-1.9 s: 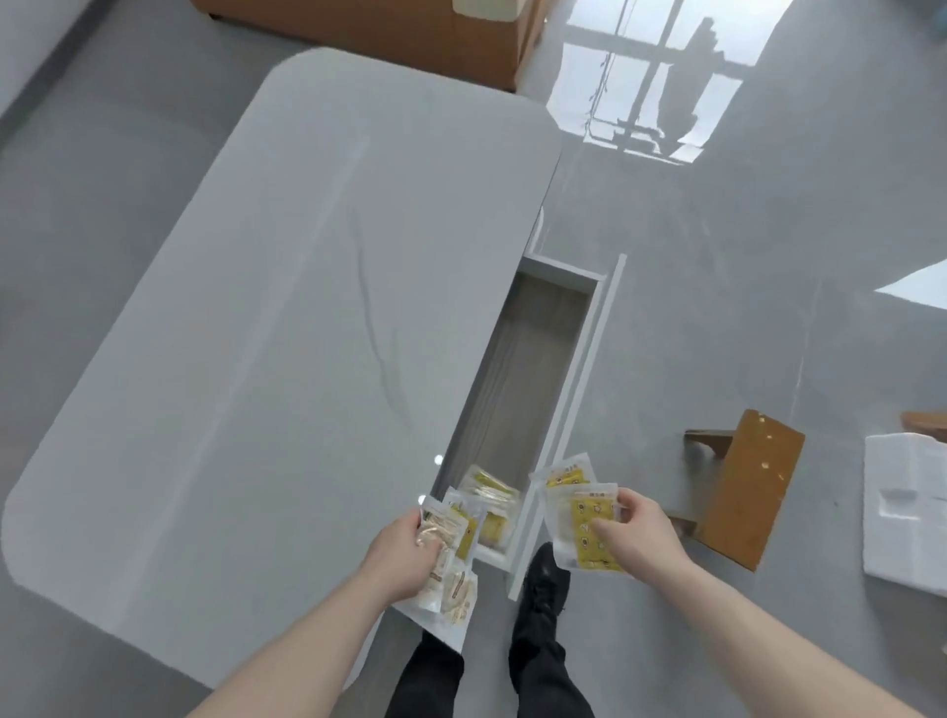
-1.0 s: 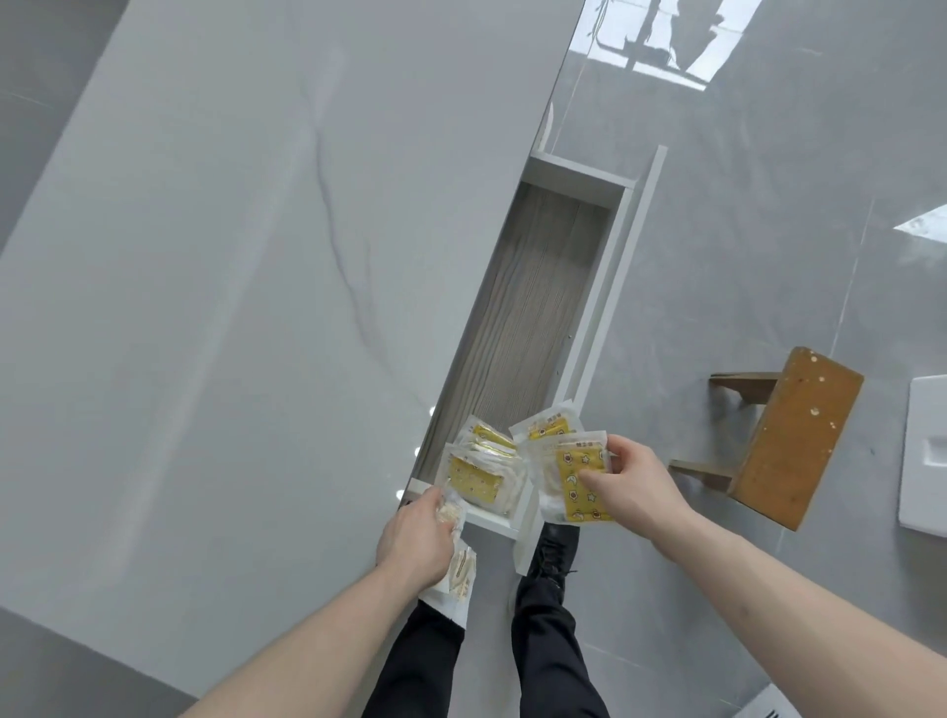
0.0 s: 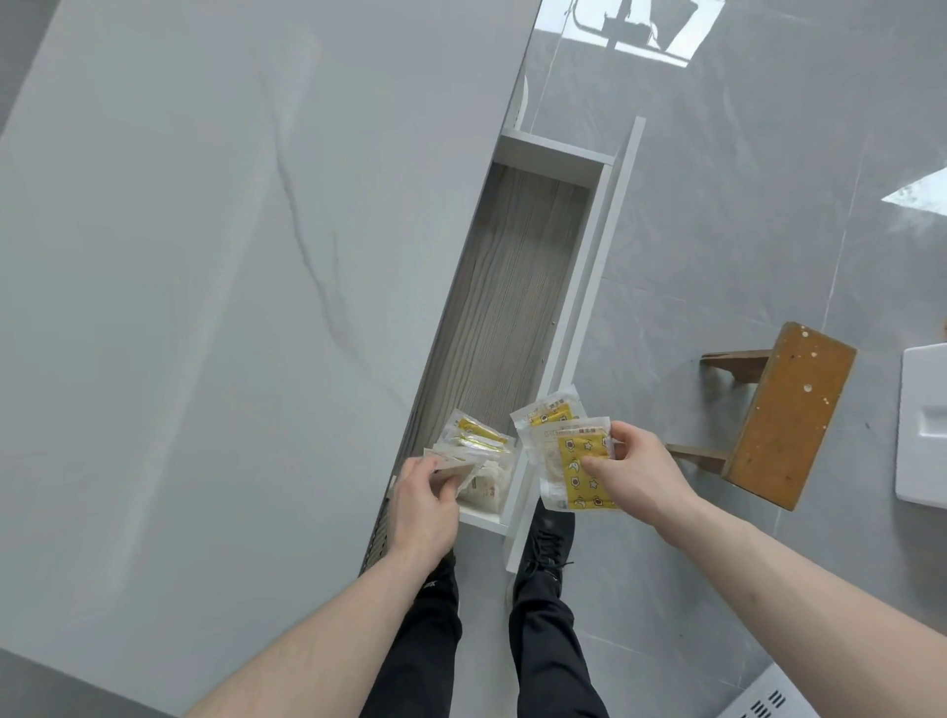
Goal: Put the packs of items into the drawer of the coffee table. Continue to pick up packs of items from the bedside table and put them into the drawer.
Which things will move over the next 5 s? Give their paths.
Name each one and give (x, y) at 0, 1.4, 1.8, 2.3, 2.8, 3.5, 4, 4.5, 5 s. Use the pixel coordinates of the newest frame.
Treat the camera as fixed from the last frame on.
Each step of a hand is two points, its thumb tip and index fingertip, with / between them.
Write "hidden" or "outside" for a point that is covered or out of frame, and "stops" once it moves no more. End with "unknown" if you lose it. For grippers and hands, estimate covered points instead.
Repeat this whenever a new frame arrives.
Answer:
bunch of yellow packs: (573, 459) (477, 469) (465, 476) (467, 481) (481, 479) (481, 479) hidden hidden hidden
left hand: (453, 476)/(457, 466) (363, 429)/(336, 349) (361, 461)/(345, 372) (351, 457)/(345, 372) (134, 709)/(163, 537) unknown
right hand: (588, 459)/(576, 436) (503, 472)/(477, 466) (497, 476)/(473, 480) (498, 504)/(469, 462) (456, 644)/(445, 503) unknown

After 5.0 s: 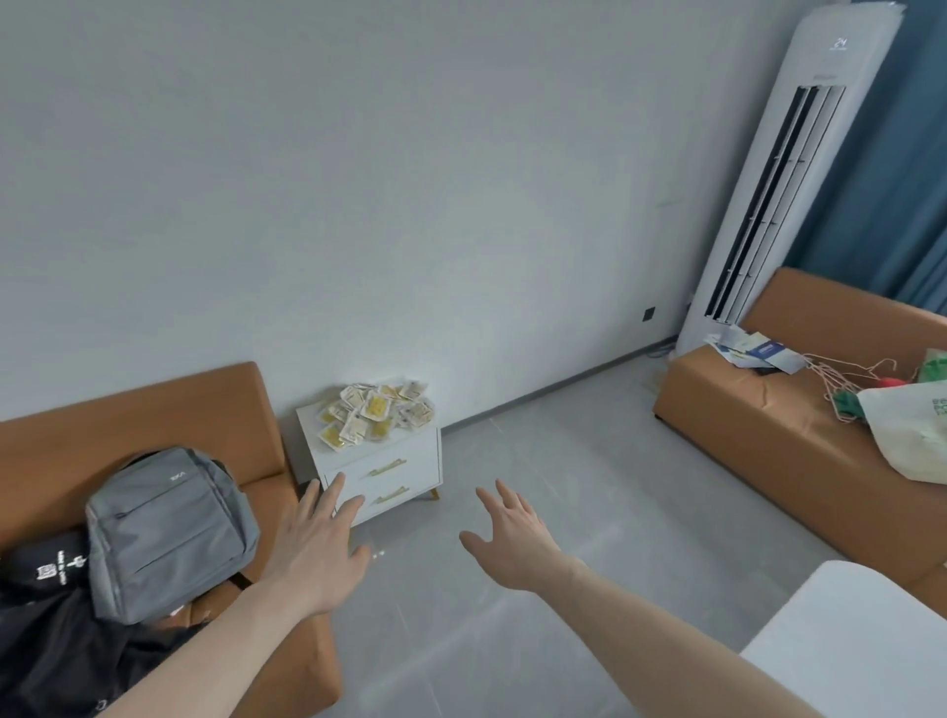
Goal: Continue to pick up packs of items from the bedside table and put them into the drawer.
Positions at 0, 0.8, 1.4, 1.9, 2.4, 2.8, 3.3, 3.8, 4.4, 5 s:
bunch of clear beige and yellow packs: hidden (414, 388) (414, 388) (414, 388) (414, 388) (417, 387) (415, 386) (405, 361) (382, 382) (381, 382)
left hand: (367, 530)/(360, 484) (350, 396)/(345, 383) (343, 365)/(344, 361) (379, 375)/(383, 372) (417, 380)/(406, 376) (417, 390)/(406, 383) (409, 386)/(405, 384) (401, 363)/(398, 362) (375, 386)/(371, 384) (377, 386)/(373, 381)
right hand: (463, 528)/(483, 483) (423, 386)/(440, 372) (407, 359)/(420, 353) (417, 385)/(429, 381) (416, 404)/(432, 398) (419, 407)/(427, 400) (434, 405)/(433, 401) (428, 402)/(427, 400) (436, 398)/(436, 394) (428, 398)/(429, 397)

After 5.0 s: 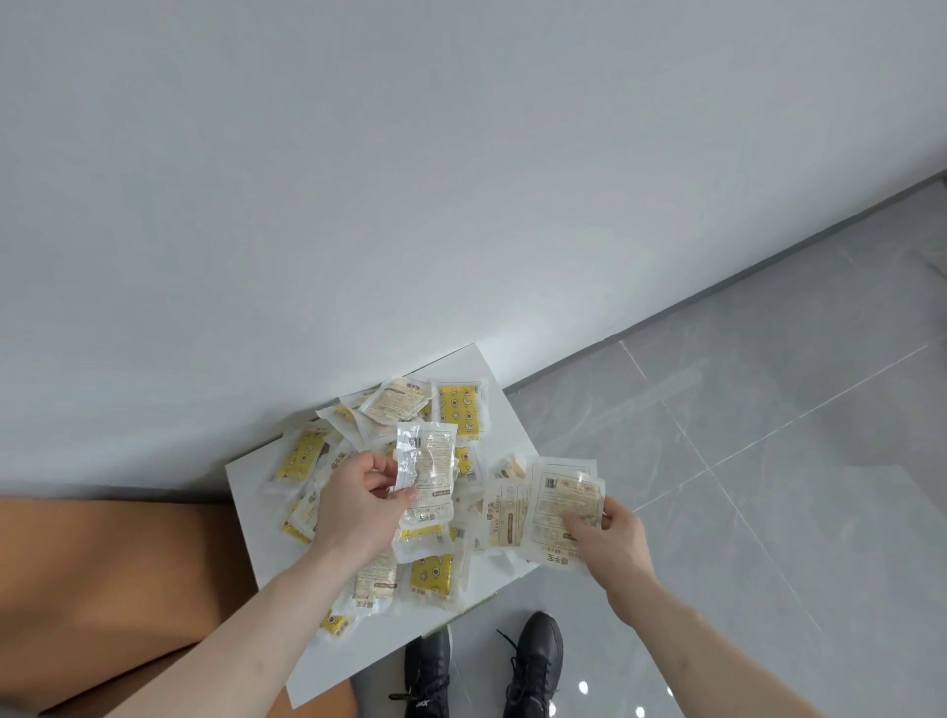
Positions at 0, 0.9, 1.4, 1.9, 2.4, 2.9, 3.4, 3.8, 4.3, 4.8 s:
bunch of clear beige and yellow packs: (426, 481) outside hidden hidden hidden hidden hidden hidden hidden hidden
bunch of clear beige packs: (553, 512) outside hidden hidden hidden hidden hidden hidden hidden hidden
left hand: (415, 492)/(400, 477) outside unknown
right hand: (567, 512)/(567, 502) outside unknown

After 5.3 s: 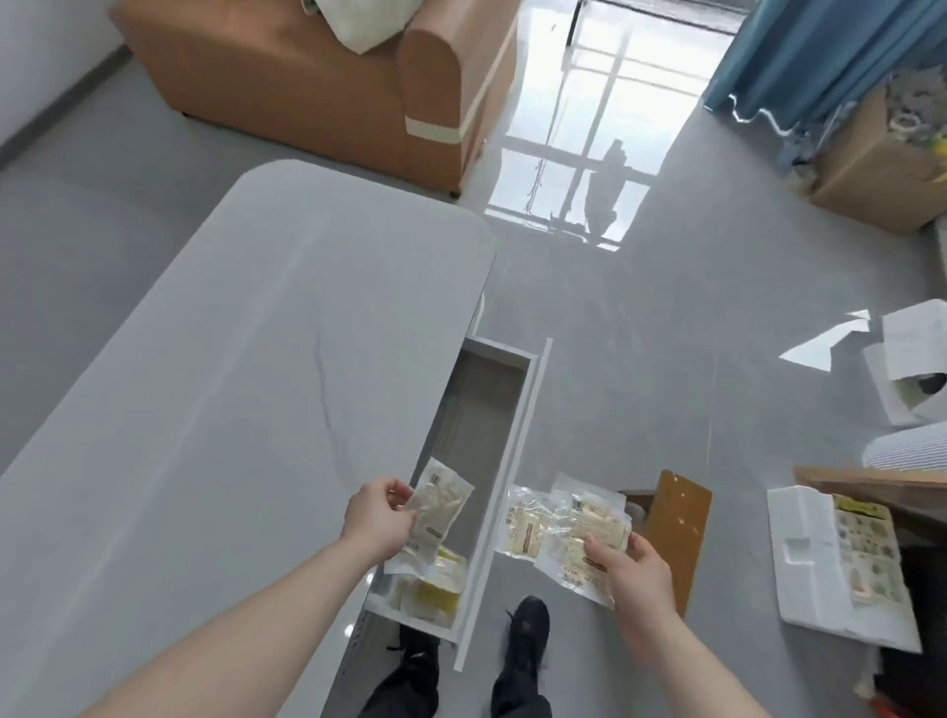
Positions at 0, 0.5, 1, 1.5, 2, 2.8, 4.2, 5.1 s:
bunch of clear beige and yellow packs: (432, 514) (468, 497) (464, 509) (466, 502) hidden hidden hidden hidden
bunch of clear beige packs: (570, 536) (549, 500) (542, 503) (529, 510) (549, 495) (493, 512) (440, 514) (449, 515)
left hand: (420, 507)/(415, 499) (447, 486)/(451, 485) (445, 492)/(451, 494) (465, 481)/(469, 483) (441, 497)/(443, 487) (463, 499)/(469, 495) (371, 529)/(396, 498) outside
right hand: (578, 540)/(595, 527) (555, 502)/(564, 494) (549, 503)/(555, 491) (537, 509)/(544, 494) (548, 492)/(558, 481) (497, 499)/(490, 489) (470, 528)/(455, 493) outside/(312, 664)

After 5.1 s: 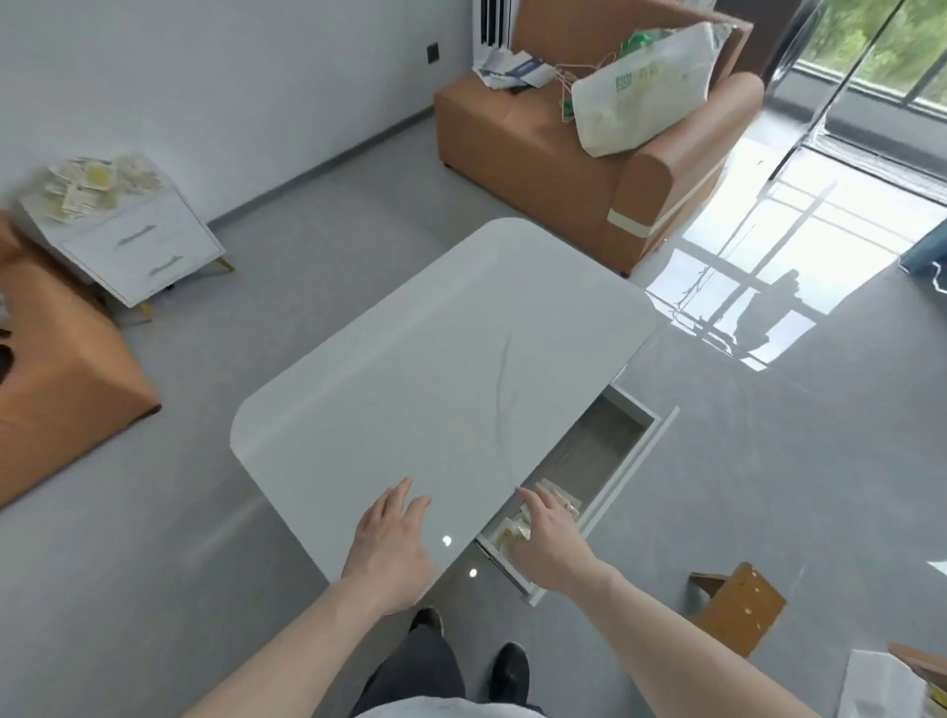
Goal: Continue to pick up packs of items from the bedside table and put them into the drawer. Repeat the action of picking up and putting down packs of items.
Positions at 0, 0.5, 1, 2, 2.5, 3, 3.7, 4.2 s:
left hand: (409, 542)/(423, 485) (134, 534)/(145, 473) outside outside outside outside outside/(4, 141) (69, 189)/(60, 188)
right hand: (516, 536)/(521, 485) (263, 506)/(297, 455) (48, 399)/(90, 350) outside/(24, 157) outside/(17, 95) (21, 81)/(41, 74) (45, 118)/(67, 118) (81, 165)/(107, 165)

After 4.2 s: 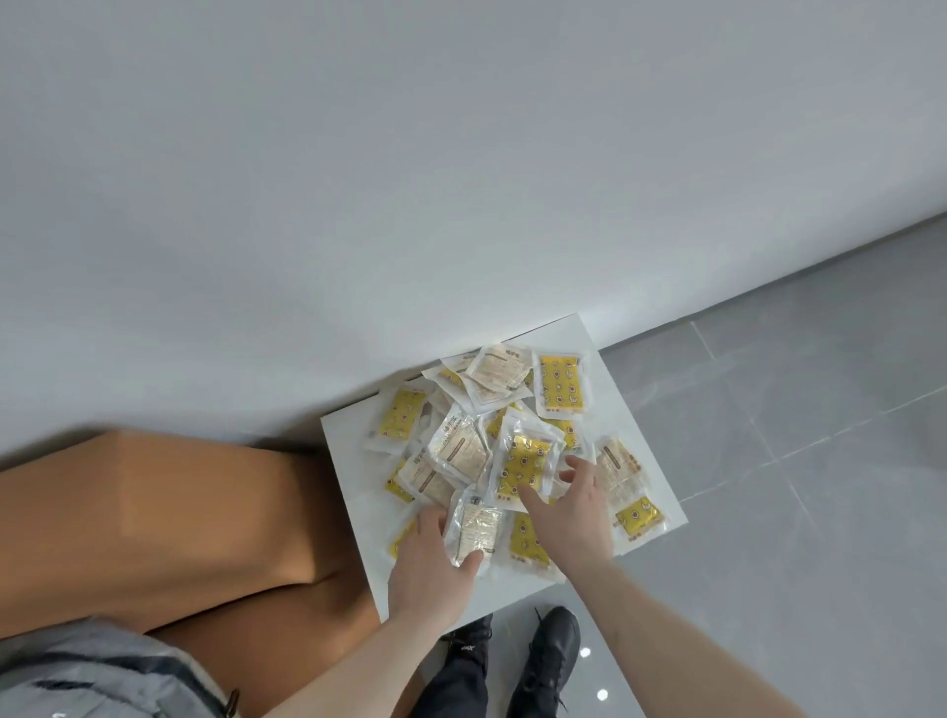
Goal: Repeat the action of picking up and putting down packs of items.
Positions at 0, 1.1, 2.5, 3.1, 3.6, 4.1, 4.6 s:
stack of clear beige packs: (475, 530) (422, 597) (422, 603) (451, 681) outside hidden hidden
stack of yellow packs: (524, 462) (522, 461) (542, 586) outside outside hidden hidden
left hand: (479, 549)/(452, 523) (400, 572)/(401, 604) (424, 592)/(413, 587) outside/(415, 697) outside unknown
right hand: (520, 481)/(563, 456) (498, 459)/(542, 468) (537, 586)/(576, 559) outside unknown

